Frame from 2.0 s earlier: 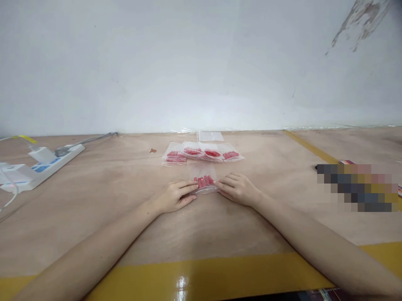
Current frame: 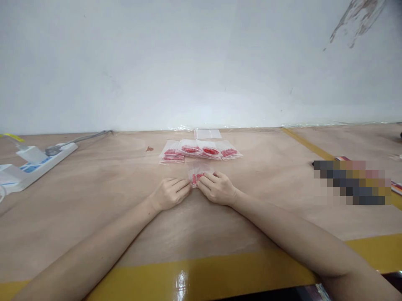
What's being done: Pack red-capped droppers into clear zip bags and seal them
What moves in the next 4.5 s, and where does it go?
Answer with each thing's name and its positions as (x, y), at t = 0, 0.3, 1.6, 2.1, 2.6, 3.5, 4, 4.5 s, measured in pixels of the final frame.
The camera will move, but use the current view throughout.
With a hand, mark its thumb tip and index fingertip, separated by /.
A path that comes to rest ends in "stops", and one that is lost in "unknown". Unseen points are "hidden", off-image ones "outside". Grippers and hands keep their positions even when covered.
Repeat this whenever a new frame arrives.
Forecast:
clear zip bag of red-capped droppers: (199, 174) (193, 174) (181, 175) (161, 169) (138, 161) stops
clear zip bag of red-capped droppers: (210, 150) (210, 150) (210, 150) (209, 149) (211, 154) (197, 176) stops
left hand: (189, 187)/(191, 188) (185, 185)/(187, 185) (181, 191)/(193, 186) unknown
right hand: (200, 184)/(202, 186) (200, 181)/(203, 181) (215, 168)/(214, 162) (212, 158)/(212, 149) (225, 166)/(216, 162) (213, 183)/(209, 182) (215, 178)/(211, 180) (193, 184)/(196, 186)

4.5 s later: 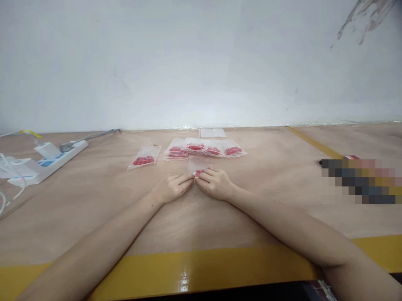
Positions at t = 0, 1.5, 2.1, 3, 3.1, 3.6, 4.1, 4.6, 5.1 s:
clear zip bag of red-capped droppers: (199, 170) (196, 171) (197, 170) (145, 154) stops
clear zip bag of red-capped droppers: (195, 145) (195, 145) (195, 145) (195, 145) (195, 145) (194, 146) (203, 165) (203, 172) (200, 170)
left hand: (191, 183)/(194, 182) (193, 183)/(197, 183) (190, 178)/(188, 164) (147, 155)/(142, 149) (147, 157)/(143, 150) (186, 150)/(188, 150) (194, 180)/(197, 180) (192, 185)/(194, 185) (191, 184)/(192, 184)
right hand: (198, 180)/(201, 183) (205, 177)/(206, 178) (210, 176)/(212, 178) (209, 183)/(207, 183) (209, 183)/(208, 183) (209, 182)/(209, 183) (217, 177)/(212, 176) (218, 181)/(219, 183) (200, 182)/(202, 183)

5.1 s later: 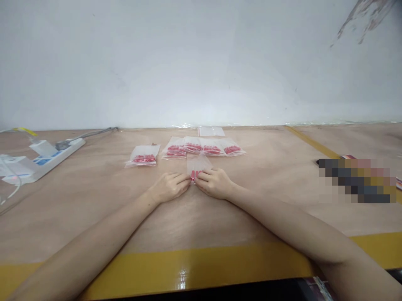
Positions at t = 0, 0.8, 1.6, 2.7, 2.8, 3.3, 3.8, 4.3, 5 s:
clear zip bag of red-capped droppers: (199, 170) (196, 169) (196, 169) (194, 167) (194, 166) (193, 166) (195, 166) (188, 178) (173, 162)
left hand: (190, 183)/(190, 183) (189, 181)/(191, 180) (190, 181)/(193, 180) (195, 179)/(198, 177) (196, 179)/(198, 177) (194, 179)/(195, 178) (183, 176)/(183, 174) (191, 178)/(183, 173) (172, 160)/(166, 144)
right hand: (198, 181)/(201, 182) (204, 178)/(206, 180) (197, 178)/(200, 180) (206, 175)/(203, 176) (205, 176)/(202, 176) (203, 176)/(202, 176) (212, 173)/(209, 174) (207, 186)/(208, 187) (208, 174)/(204, 167)

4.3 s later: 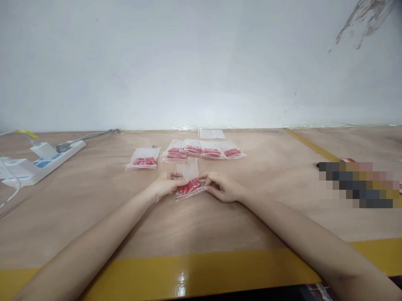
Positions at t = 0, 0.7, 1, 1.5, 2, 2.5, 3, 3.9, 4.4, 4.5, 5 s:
clear zip bag of red-capped droppers: (188, 181) (173, 164) (147, 152) (147, 154) (147, 154) (147, 154) (147, 154) (147, 154) hidden hidden hidden
clear zip bag of red-capped droppers: (212, 150) (212, 150) (210, 150) (203, 165) (201, 172) (202, 171) (200, 169) (199, 175) (153, 149) (152, 150) (150, 153)
left hand: (192, 180)/(183, 176) (173, 162)/(166, 146) (147, 150)/(139, 138) (196, 182)/(200, 177) (190, 184)/(192, 184) (190, 181)/(193, 181) (190, 181)/(194, 180) (193, 167)/(191, 161) (153, 147)/(146, 135) (151, 148)/(145, 137) (188, 162)/(189, 158)
right hand: (207, 189)/(208, 190) (208, 176)/(204, 170) (219, 159)/(216, 152) (210, 177)/(205, 177) (217, 181)/(219, 183) (212, 179)/(211, 179) (198, 178)/(201, 181) (211, 184)/(221, 182) (215, 170)/(216, 169) (216, 165)/(215, 160) (208, 156)/(206, 157)

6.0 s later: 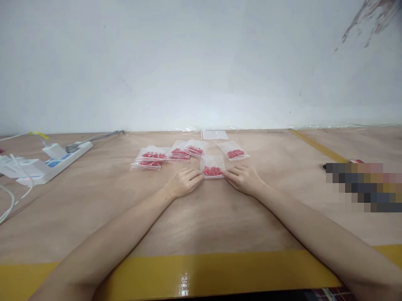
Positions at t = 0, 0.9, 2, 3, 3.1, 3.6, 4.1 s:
clear zip bag of red-capped droppers: (213, 167) (217, 168) (217, 167) (203, 158) (177, 147) (159, 153) (156, 151)
clear zip bag of red-capped droppers: (196, 148) (196, 148) (196, 148) (196, 148) (196, 148) (196, 149) (214, 163)
left hand: (202, 179)/(204, 178) (210, 179)/(207, 180) (207, 177)/(207, 178) (198, 162)/(201, 156) (176, 149)/(178, 143) (161, 147)/(160, 141) (202, 172)/(205, 170)
right hand: (227, 175)/(225, 175) (223, 179)/(221, 177) (227, 174)/(231, 177) (227, 180)/(229, 175) (222, 171)/(223, 170) (202, 156)/(199, 157) (226, 172)/(219, 170)

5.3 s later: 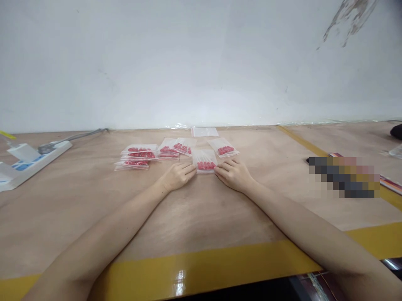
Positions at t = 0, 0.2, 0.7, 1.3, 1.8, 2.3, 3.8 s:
clear zip bag of red-capped droppers: (204, 162) (202, 161) (201, 160) (205, 161) (207, 161) (176, 147) (144, 151)
clear zip bag of red-capped droppers: (183, 146) (183, 146) (183, 146) (183, 146) (183, 146) hidden (197, 151)
left hand: (195, 172)/(196, 173) (196, 171)/(195, 172) (195, 171)/(195, 173) (194, 171)/(196, 172) (194, 167)/(195, 161) (174, 148)/(172, 139) (186, 157)/(190, 159)
right hand: (216, 171)/(215, 171) (204, 170)/(204, 171) (200, 169)/(202, 172) (217, 167)/(217, 169) (221, 167)/(226, 170) (208, 169)/(209, 168) (216, 161)/(210, 152)

